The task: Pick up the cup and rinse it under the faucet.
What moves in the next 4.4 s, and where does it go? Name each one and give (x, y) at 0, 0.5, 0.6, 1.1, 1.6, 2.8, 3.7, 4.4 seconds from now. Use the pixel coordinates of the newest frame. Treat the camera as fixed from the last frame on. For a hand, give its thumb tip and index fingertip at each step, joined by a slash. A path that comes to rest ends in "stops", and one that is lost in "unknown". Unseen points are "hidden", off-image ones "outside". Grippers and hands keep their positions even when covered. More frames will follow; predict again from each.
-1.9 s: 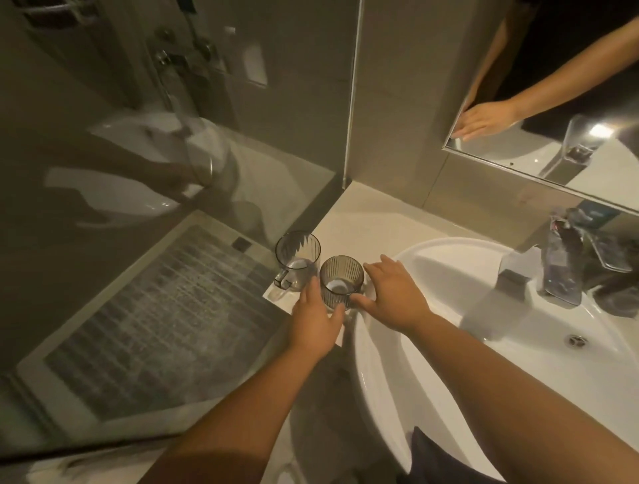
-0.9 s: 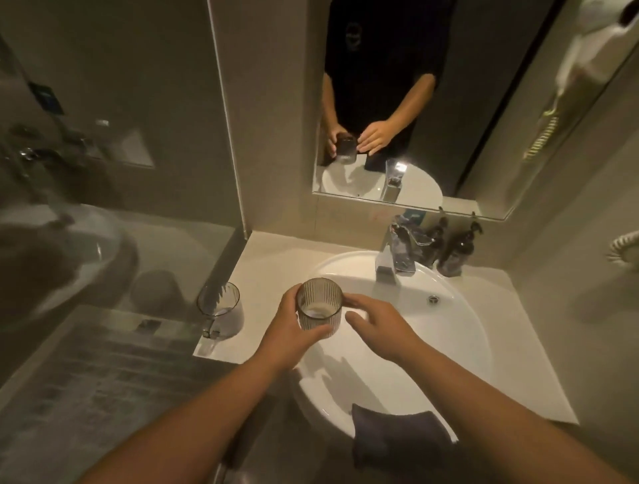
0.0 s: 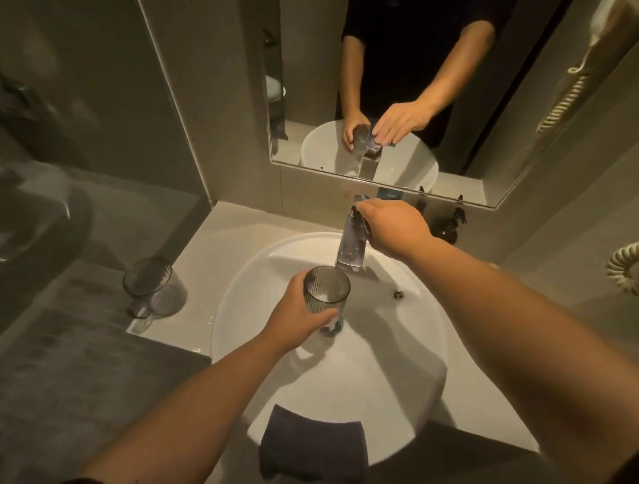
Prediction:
ribbed glass tumbler: (326, 291) (341, 290) (343, 291) (346, 299) (340, 290) (293, 301) (296, 293) (327, 302)
left hand: (337, 311)/(316, 271) (349, 312)/(333, 271) (349, 312)/(333, 271) (354, 319)/(337, 279) (346, 312)/(332, 274) (272, 320)/(303, 288) (306, 303)/(292, 264) (315, 283)/(333, 291)
right hand: (368, 229)/(361, 215) (366, 205)/(355, 197) (366, 205)/(354, 194) (364, 204)/(352, 193) (365, 205)/(354, 195) (361, 223)/(358, 212) (363, 222)/(358, 213) (363, 209)/(365, 211)

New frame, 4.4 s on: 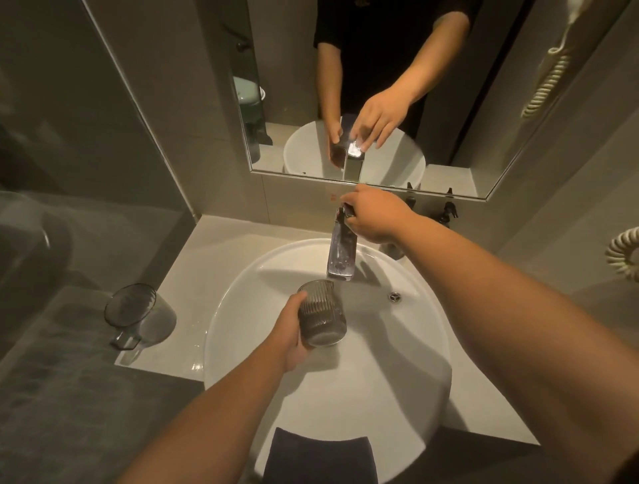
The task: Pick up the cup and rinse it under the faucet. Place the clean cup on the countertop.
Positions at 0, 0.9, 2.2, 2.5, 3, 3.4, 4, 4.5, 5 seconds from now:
ribbed glass tumbler: (321, 313) (325, 309) (310, 312) (300, 318) (265, 318) (231, 308) (259, 310) (223, 290) (194, 268)
chrome faucet lever: (348, 209) (347, 210) (346, 213) (345, 214) (347, 224) stops
left hand: (308, 295)/(327, 300) (312, 287)/(338, 296) (319, 306)/(299, 291) (308, 343)/(291, 287) (278, 352)/(235, 287) (230, 346)/(211, 275) (237, 324)/(278, 285) (210, 310)/(196, 256) (180, 282)/(170, 243)
right hand: (350, 215)/(351, 217) (348, 215)/(343, 209) (351, 229)/(343, 212) (350, 233)/(342, 211) (320, 304)/(308, 281) (232, 348)/(233, 303) (303, 362)/(318, 366) (222, 308)/(224, 272) (194, 277)/(195, 249)

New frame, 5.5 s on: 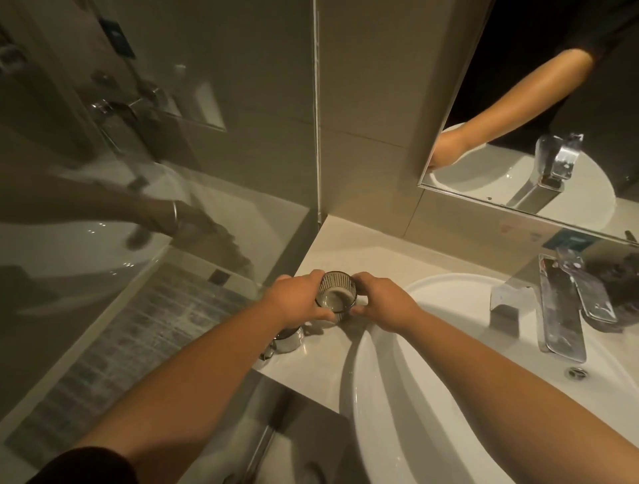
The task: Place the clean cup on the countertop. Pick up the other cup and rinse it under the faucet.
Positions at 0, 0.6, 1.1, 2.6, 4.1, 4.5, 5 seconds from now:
ribbed glass tumbler: (335, 295) (337, 298) (340, 283) stops
glass mug with handle: (288, 338) (278, 329) (278, 333) (570, 390) (544, 376) (506, 375) (464, 342)
chrome faucet lever: (593, 294) (593, 294) (593, 294) (581, 266) (576, 265) (573, 273) (569, 272)
left hand: (337, 314)/(321, 278) (272, 319)/(258, 304) (272, 351)/(271, 366) (527, 385)/(530, 411) (506, 374)/(501, 395) (488, 374)/(467, 388) (406, 385)/(424, 393)
right hand: (352, 312)/(350, 283) (355, 316)/(352, 293) (347, 354)/(343, 330) (595, 274)/(567, 263) (588, 278)/(560, 256) (580, 297)/(567, 254) (574, 298)/(562, 257)

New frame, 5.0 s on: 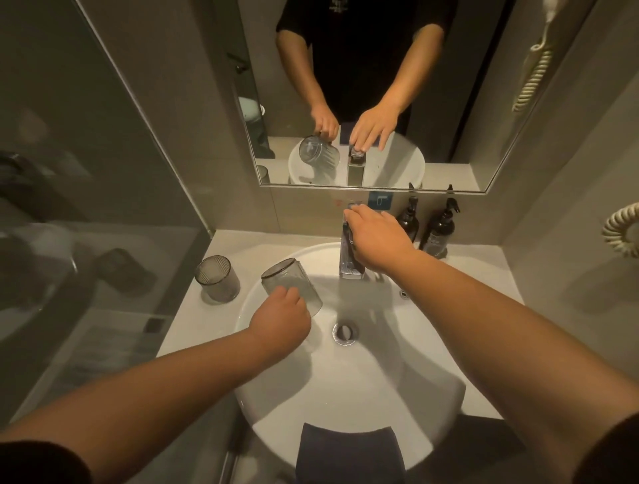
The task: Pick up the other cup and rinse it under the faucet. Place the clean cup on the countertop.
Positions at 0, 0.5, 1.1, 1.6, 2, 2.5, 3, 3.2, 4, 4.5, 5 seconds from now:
glass mug with handle: (292, 287) (327, 316) (345, 315) (342, 309) (339, 306) (337, 305) (334, 295) (339, 288) (317, 303) (298, 297) (273, 322)
left hand: (266, 336)/(276, 337) (306, 312)/(304, 324) (319, 302)/(317, 309) (315, 299)/(306, 304) (313, 282)/(318, 295) (313, 283)/(341, 299) (316, 266)/(337, 283) (320, 263)/(343, 279) (306, 285)/(323, 292) (308, 303)/(288, 269) (237, 330)/(241, 304)
right hand: (358, 235)/(346, 210) (355, 231)/(349, 215) (357, 219)/(353, 215) (371, 281)/(371, 282) (353, 286)/(341, 302) (353, 292)/(342, 287) (369, 283)/(358, 285) (377, 283)/(369, 284) (364, 235)/(345, 202) (358, 277)/(344, 240) (273, 353)/(270, 292)

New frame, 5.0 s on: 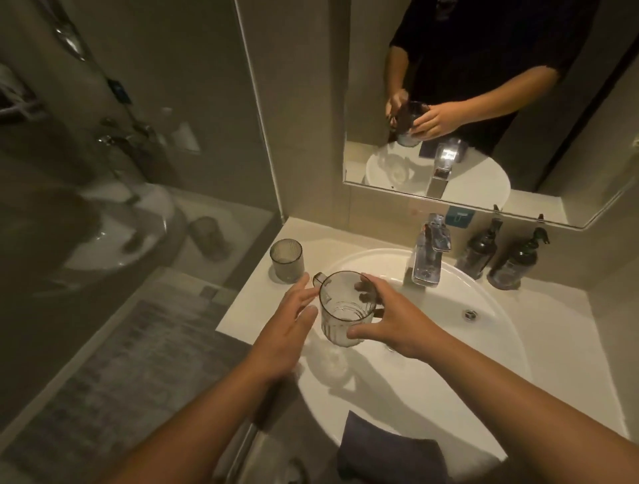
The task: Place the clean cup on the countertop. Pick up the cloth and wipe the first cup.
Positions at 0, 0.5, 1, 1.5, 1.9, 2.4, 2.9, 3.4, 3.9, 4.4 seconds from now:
glass mug with handle: (347, 307) (262, 296) (264, 299) (270, 301) stops
dark folded cloth: (391, 453) (391, 453) (391, 453) (391, 453) (391, 453) (390, 455) (389, 451) (364, 398) (314, 319) (297, 275)
left hand: (320, 305)/(325, 284) (243, 305)/(237, 292) (243, 297)/(238, 312) (244, 300)/(246, 314) (236, 306)/(234, 305) (376, 478)/(372, 439) (373, 470)/(371, 450) (339, 411)/(333, 401) (261, 314)/(259, 309) (250, 308)/(250, 314)
right hand: (346, 334)/(352, 279) (264, 316)/(259, 269) (265, 318)/(270, 269) (272, 314)/(278, 271) (330, 330)/(338, 305) (393, 483)/(400, 437) outside/(407, 468) (382, 431)/(367, 401) (312, 321)/(301, 310) (297, 272)/(280, 263)

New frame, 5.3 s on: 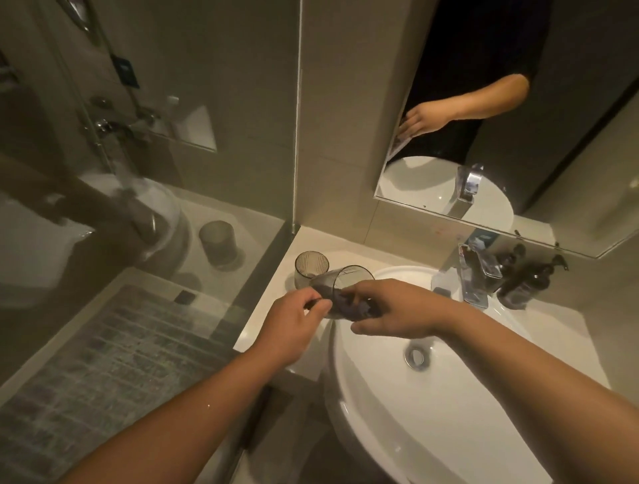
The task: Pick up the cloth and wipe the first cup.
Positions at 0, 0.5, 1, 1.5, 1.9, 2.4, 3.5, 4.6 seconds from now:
glass mug with handle: (342, 290) (379, 280) (390, 278) (400, 267) (413, 261) (419, 263) (443, 266) (441, 267)
dark folded cloth: (349, 304) (375, 301) (387, 298) (401, 281) (413, 277) (417, 269) (439, 277) (439, 277)
left hand: (326, 301)/(322, 312) (362, 290)/(359, 307) (366, 249)/(378, 262) (388, 242)/(384, 230) (394, 220)/(408, 228) (410, 245)/(412, 230) (418, 224)/(431, 227) (427, 223)/(442, 242)
right hand: (349, 327)/(342, 303) (383, 304)/(371, 300) (414, 313)/(408, 304) (419, 304)/(413, 278) (435, 293)/(436, 268) (445, 273)/(435, 260) (451, 281)/(453, 265) (456, 292)/(448, 257)

